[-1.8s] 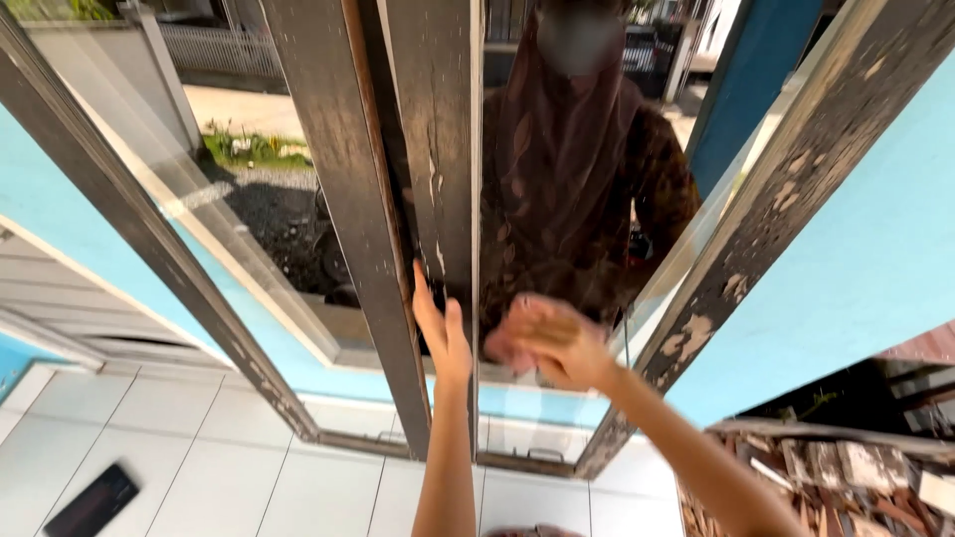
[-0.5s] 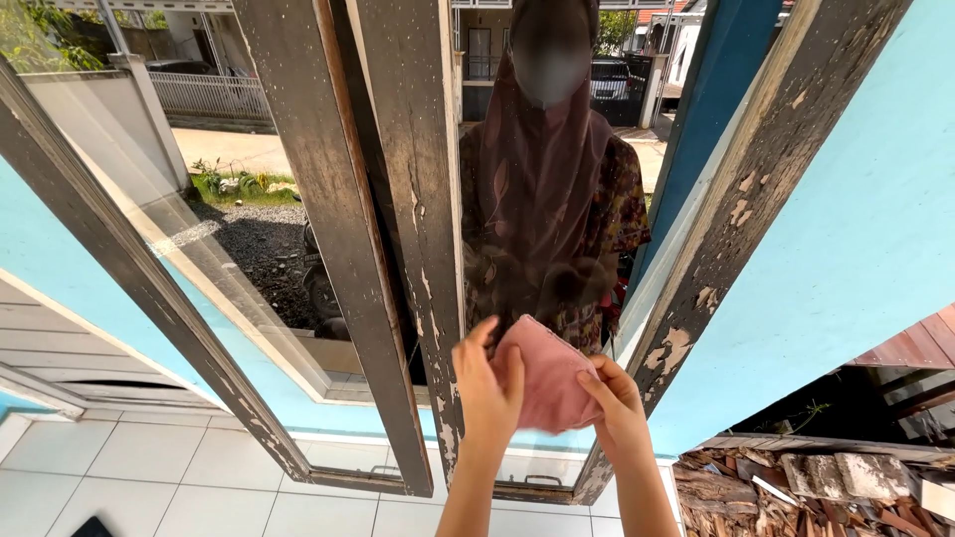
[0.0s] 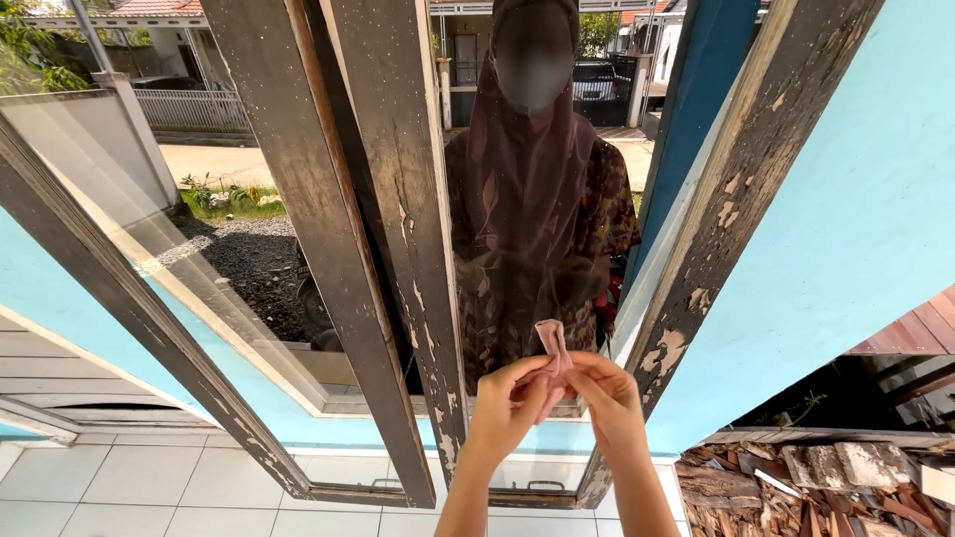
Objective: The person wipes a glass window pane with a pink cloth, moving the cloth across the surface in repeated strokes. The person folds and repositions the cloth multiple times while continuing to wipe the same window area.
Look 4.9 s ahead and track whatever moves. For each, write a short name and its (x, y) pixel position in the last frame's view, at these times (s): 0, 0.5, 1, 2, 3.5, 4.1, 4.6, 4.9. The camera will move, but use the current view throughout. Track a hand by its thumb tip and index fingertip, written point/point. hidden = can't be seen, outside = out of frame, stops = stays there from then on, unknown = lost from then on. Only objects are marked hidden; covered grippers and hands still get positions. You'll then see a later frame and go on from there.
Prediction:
pink cloth: (554, 365) (573, 323) (558, 312) (555, 262) (583, 13) (583, 65) (569, 148) (558, 222)
left hand: (550, 384)/(557, 357) (495, 319)/(504, 308) (521, 319)/(501, 286) (545, 273)/(507, 226) (577, 25)/outside (581, 84)/outside (570, 164)/(529, 98) (557, 239)/(525, 187)
right hand: (570, 376)/(565, 356) (689, 311)/(662, 303) (603, 321)/(646, 276) (563, 274)/(622, 226) (585, 36)/outside (584, 89)/outside (573, 164)/(640, 90) (562, 236)/(620, 179)

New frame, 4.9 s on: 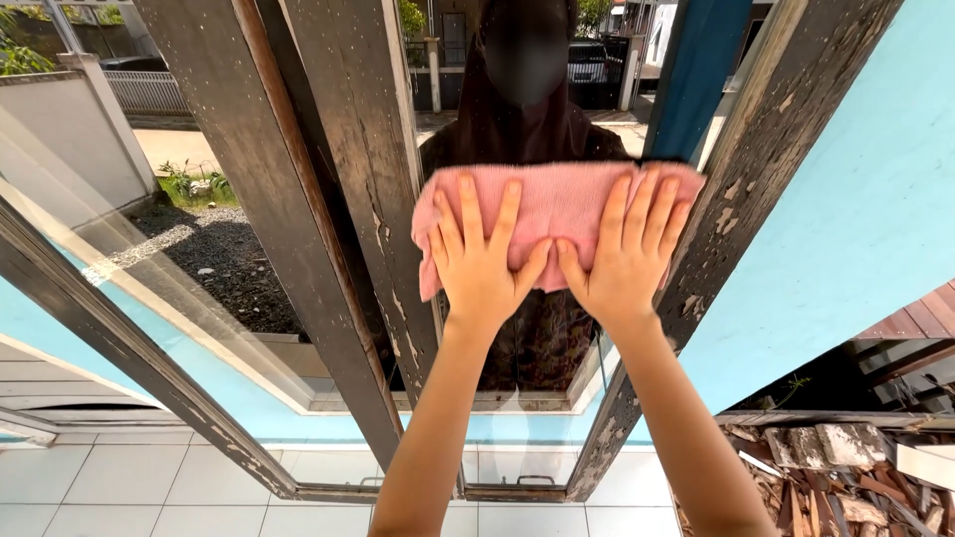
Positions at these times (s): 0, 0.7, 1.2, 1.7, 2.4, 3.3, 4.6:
pink cloth: (552, 224) (533, 331) (532, 339) (548, 270) (560, 95) outside outside
left hand: (551, 243)/(516, 185) (525, 342)/(504, 306) (526, 348)/(504, 313) (543, 283)/(517, 232) (552, 114)/outside outside outside
right hand: (557, 240)/(622, 176) (538, 339)/(580, 300) (539, 345)/(579, 308) (556, 281)/(611, 227) (571, 113)/outside outside outside

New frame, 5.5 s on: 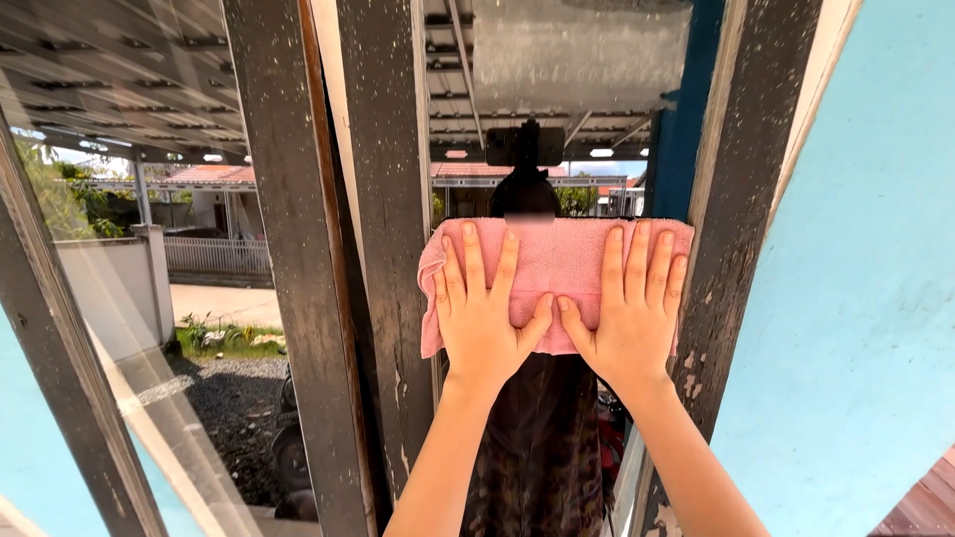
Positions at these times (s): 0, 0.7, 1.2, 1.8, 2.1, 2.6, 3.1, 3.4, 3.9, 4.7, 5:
pink cloth: (554, 283) (554, 374) (549, 441) (539, 503) (537, 524) outside (544, 510) (550, 465) (557, 372) (556, 227) (548, 178)
left hand: (549, 297)/(514, 232) (548, 389)/(516, 335) (541, 458)/(513, 409) (530, 520)/(508, 475) outside/(507, 494) outside/(509, 509) (538, 522)/(514, 473) (543, 476)/(516, 424) (549, 380)/(520, 318) (550, 238)/(519, 153) (541, 192)/(506, 97)
right hand: (560, 297)/(614, 231) (557, 390)/(610, 334) (551, 456)/(600, 405) (544, 519)/(588, 474) outside/(584, 496) outside/(585, 511) (553, 521)/(598, 476) (558, 476)/(604, 424) (567, 381)/(617, 318) (569, 236)/(627, 152) (560, 191)/(622, 98)

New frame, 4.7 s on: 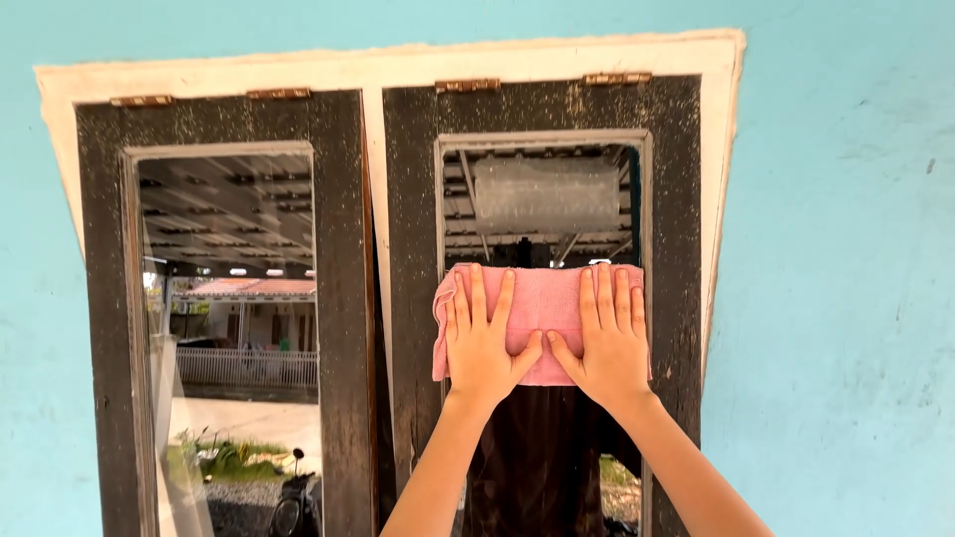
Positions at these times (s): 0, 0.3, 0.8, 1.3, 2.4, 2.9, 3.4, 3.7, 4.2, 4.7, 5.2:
pink cloth: (540, 325) (533, 290) (532, 273) (541, 285) (544, 374) (547, 440) (544, 513) outside outside outside (545, 454)
left hand: (537, 334)/(511, 275) (529, 301)/(501, 240) (530, 284)/(500, 223) (539, 296)/(508, 240) (543, 395)/(513, 343) (543, 464)/(513, 413) (538, 535)/(514, 485) outside/(514, 522) outside outside/(516, 516) (543, 465)/(514, 412)
right hand: (551, 332)/(586, 273) (543, 299)/(579, 238) (542, 283)/(578, 221) (548, 295)/(587, 237) (549, 392)/(590, 339) (550, 458)/(590, 406) (548, 531)/(589, 482) outside/(588, 521) outside outside/(593, 514) (552, 462)/(593, 408)

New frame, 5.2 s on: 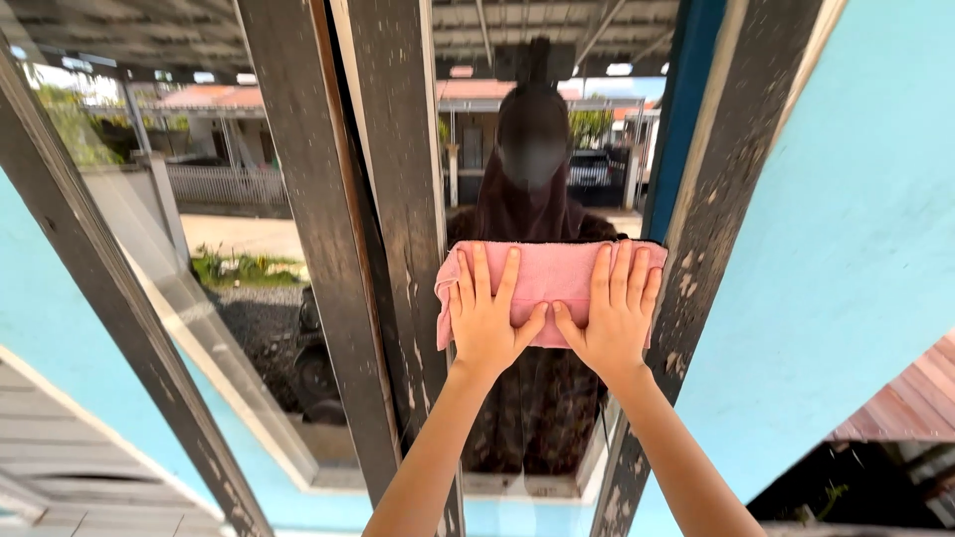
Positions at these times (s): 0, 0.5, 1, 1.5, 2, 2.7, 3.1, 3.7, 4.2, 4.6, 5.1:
pink cloth: (548, 292) (554, 202) (549, 124) (542, 73) (543, 53) (554, 103) (553, 145) (550, 240) (545, 313) (539, 356) (535, 392)
left hand: (544, 303)/(516, 252) (549, 214)/(518, 148) (545, 139)/(509, 52) (538, 88)/outside (539, 71)/outside (549, 124)/(511, 36) (549, 171)/(515, 96) (545, 265)/(512, 209) (538, 333)/(511, 287) (531, 377)/(507, 336) (527, 409)/(509, 369)
right hand: (554, 300)/(604, 247) (562, 212)/(614, 142) (559, 138)/(615, 48) (552, 87)/outside (555, 70)/outside (564, 121)/(626, 33) (560, 167)/(620, 92) (552, 258)/(604, 201) (546, 328)/(592, 281) (542, 371)/(581, 329) (539, 404)/(577, 370)

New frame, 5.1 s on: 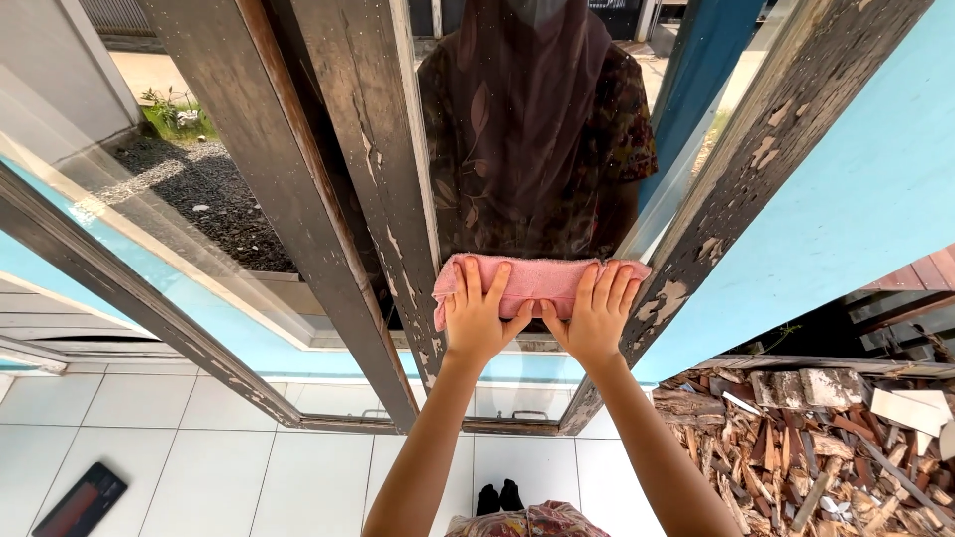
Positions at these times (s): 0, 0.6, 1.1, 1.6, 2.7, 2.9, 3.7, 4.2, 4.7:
pink cloth: (539, 288) (547, 272) (571, 199) (595, 49) outside outside outside outside outside
left hand: (528, 305)/(507, 263) (533, 283)/(511, 239) (556, 209)/(524, 142) (577, 59)/outside outside unknown
right hand: (543, 302)/(592, 262) (554, 280)/(612, 230) (575, 206)/(668, 125) (606, 64)/outside outside unknown

